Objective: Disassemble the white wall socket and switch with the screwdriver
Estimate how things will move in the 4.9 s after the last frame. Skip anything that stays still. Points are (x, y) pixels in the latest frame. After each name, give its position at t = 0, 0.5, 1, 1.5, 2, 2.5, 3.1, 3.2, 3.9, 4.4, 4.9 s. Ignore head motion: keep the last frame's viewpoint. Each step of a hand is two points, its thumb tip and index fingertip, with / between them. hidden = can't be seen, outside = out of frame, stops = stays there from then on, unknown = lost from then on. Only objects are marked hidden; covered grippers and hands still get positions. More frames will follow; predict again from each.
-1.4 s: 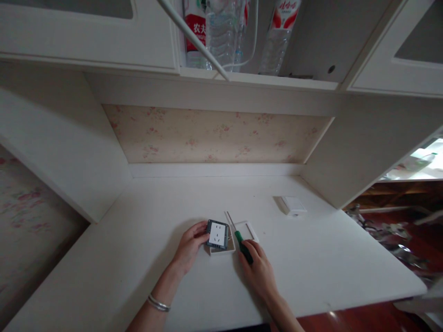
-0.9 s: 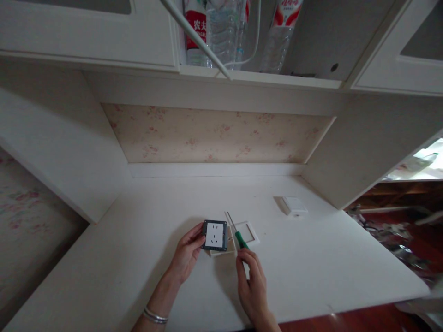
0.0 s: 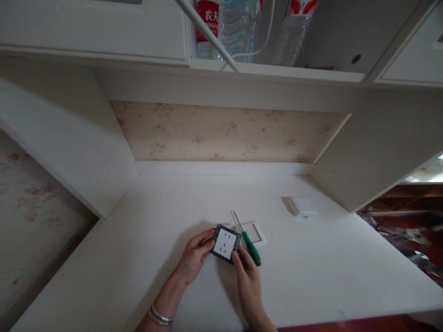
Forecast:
white socket module with dark rim: (225, 243) (222, 238) (221, 238) (221, 238) (220, 240) (217, 242) (218, 245) (220, 246) (220, 251) (214, 249) (208, 251)
small metal screw: hidden hidden hidden hidden (209, 237) (206, 240) hidden hidden hidden (171, 198) (171, 198)
left hand: (214, 242)/(216, 230) (212, 240)/(213, 228) (214, 241)/(217, 230) (212, 239)/(212, 226) (213, 239)/(213, 233) (212, 242)/(209, 241) (201, 230)/(203, 227) (198, 224)/(200, 221) (173, 198)/(171, 193) (194, 219)/(197, 222) (201, 245)/(204, 238)
right hand: (235, 253)/(234, 243) (233, 245)/(231, 237) (233, 245)/(231, 238) (232, 244)/(229, 237) (229, 246)/(227, 239) (225, 248)/(223, 244) (227, 251)/(225, 248) (229, 252)/(227, 249) (230, 259)/(229, 256) (224, 256)/(223, 252) (215, 257)/(216, 255)

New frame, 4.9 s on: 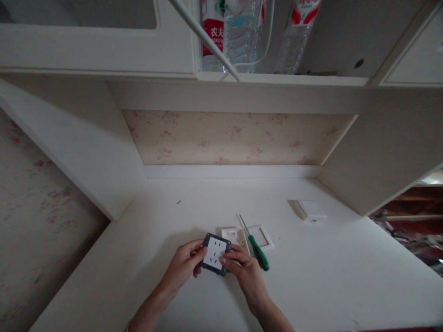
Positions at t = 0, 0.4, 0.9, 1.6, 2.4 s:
white socket module with dark rim: (215, 254) (212, 252) (211, 253) (212, 253) (172, 217)
small metal screw: hidden hidden (220, 252) (221, 253) (207, 228)
left hand: (209, 248)/(211, 241) (205, 246)/(206, 240) (204, 248)/(204, 241) (204, 248)/(205, 241) (167, 219)/(166, 217)
right hand: (223, 260)/(223, 258) (222, 255)/(220, 253) (224, 255)/(219, 254) (225, 256)/(219, 255) (203, 225)/(199, 226)

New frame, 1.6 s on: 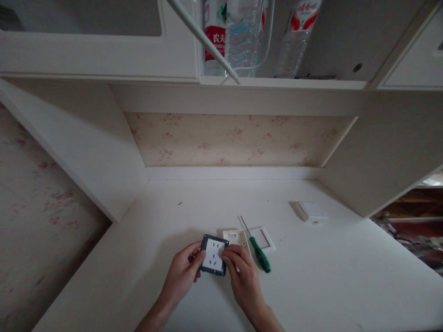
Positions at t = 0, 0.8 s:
white socket module with dark rim: (214, 255) (174, 218)
small metal screw: (223, 255) (209, 229)
left hand: (206, 249)/(206, 243) (169, 220)/(167, 218)
right hand: (227, 258)/(221, 256) (205, 226)/(201, 227)

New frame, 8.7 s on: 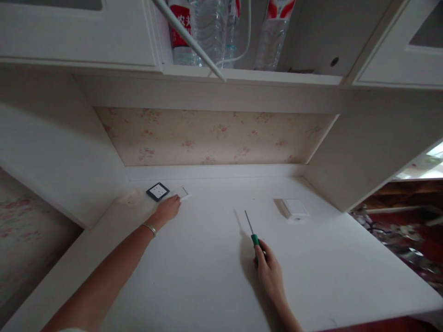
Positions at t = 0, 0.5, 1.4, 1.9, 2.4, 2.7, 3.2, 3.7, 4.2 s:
green-handled screwdriver: (255, 241) (254, 241) (243, 246) stops
white square cover frame: (179, 194) (178, 190) (165, 192) stops
white switch box with dark core: (296, 208) (296, 208) (296, 208) (294, 209) (256, 219) (223, 228) (206, 242) stops
white square cover frame: (296, 207) (296, 207) (296, 207) (294, 207) (256, 217) (223, 226) (206, 240) (204, 240) (202, 240)
white switch rocker: hidden hidden hidden hidden hidden (229, 222) (213, 238) (211, 238) (209, 240)
white switch rocker: hidden hidden hidden hidden hidden (223, 226) (205, 242) (203, 240) (200, 242)
left hand: (180, 203)/(182, 201) (185, 206)/(185, 197) (191, 259)/(193, 247) (190, 259)/(193, 248) (189, 259)/(191, 246) (202, 262)/(195, 236) (203, 263)/(195, 232) (202, 259)/(194, 228) (200, 260)/(196, 229)
right hand: (257, 247)/(256, 241) (253, 248)/(254, 240) (272, 223)/(280, 218) (286, 212)/(305, 206) unknown

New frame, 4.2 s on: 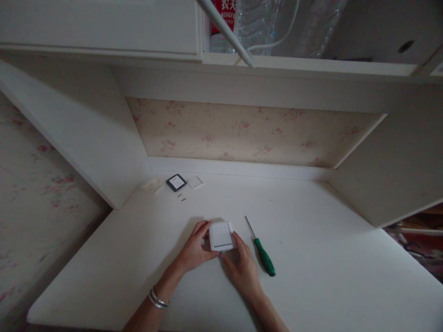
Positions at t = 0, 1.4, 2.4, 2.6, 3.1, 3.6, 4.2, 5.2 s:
green-handled screwdriver: (259, 246) (259, 246) (259, 246) (259, 246) (261, 248) (268, 245) (254, 237) (261, 233)
white square cover frame: (221, 234) (206, 190) (198, 188) stops
left hand: (216, 253)/(214, 222) (207, 198)/(203, 191) (210, 211)/(210, 204) (224, 247)/(220, 221) (221, 251)/(217, 224) (228, 253)/(229, 227) stops
right hand: (226, 254)/(233, 234) (231, 249)/(235, 235) (231, 248)/(232, 234) (242, 257)/(242, 244) (269, 263)/(268, 252) (283, 247)/(283, 241) (261, 236)/(259, 233) (272, 223)/(274, 228)

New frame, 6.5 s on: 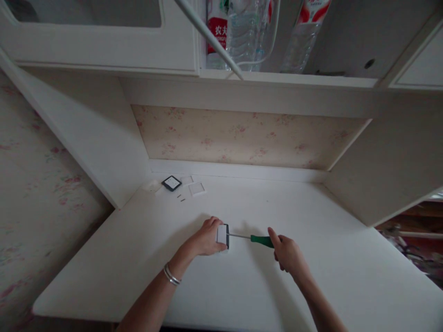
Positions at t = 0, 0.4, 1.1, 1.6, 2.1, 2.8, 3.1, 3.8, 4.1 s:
green-handled screwdriver: (257, 239) (256, 238) (246, 234) (240, 236) (244, 238) (245, 239) (246, 239) (258, 235) (263, 237)
white switch rocker: (222, 234) (222, 234) (169, 221) (169, 222) (169, 222) (169, 222) (169, 222) hidden hidden
white switch rocker: (214, 233) (214, 233) (214, 233) (212, 235) (212, 235) (212, 234) (211, 234) (189, 221) (167, 220)
left hand: (225, 249)/(225, 228) (225, 248)/(225, 226) (171, 227)/(171, 216) (214, 247)/(216, 224) (214, 245)/(220, 222) (213, 244)/(219, 222) (213, 244)/(220, 222) (193, 227)/(191, 211) (166, 224)/(164, 214)
right hand: (268, 233)/(269, 247) (268, 230)/(269, 246) (256, 228)/(258, 231) (247, 232)/(252, 234) (256, 233)/(254, 239) (257, 232)/(254, 239) (258, 232)/(255, 241) (274, 233)/(269, 241) (284, 229)/(278, 233)

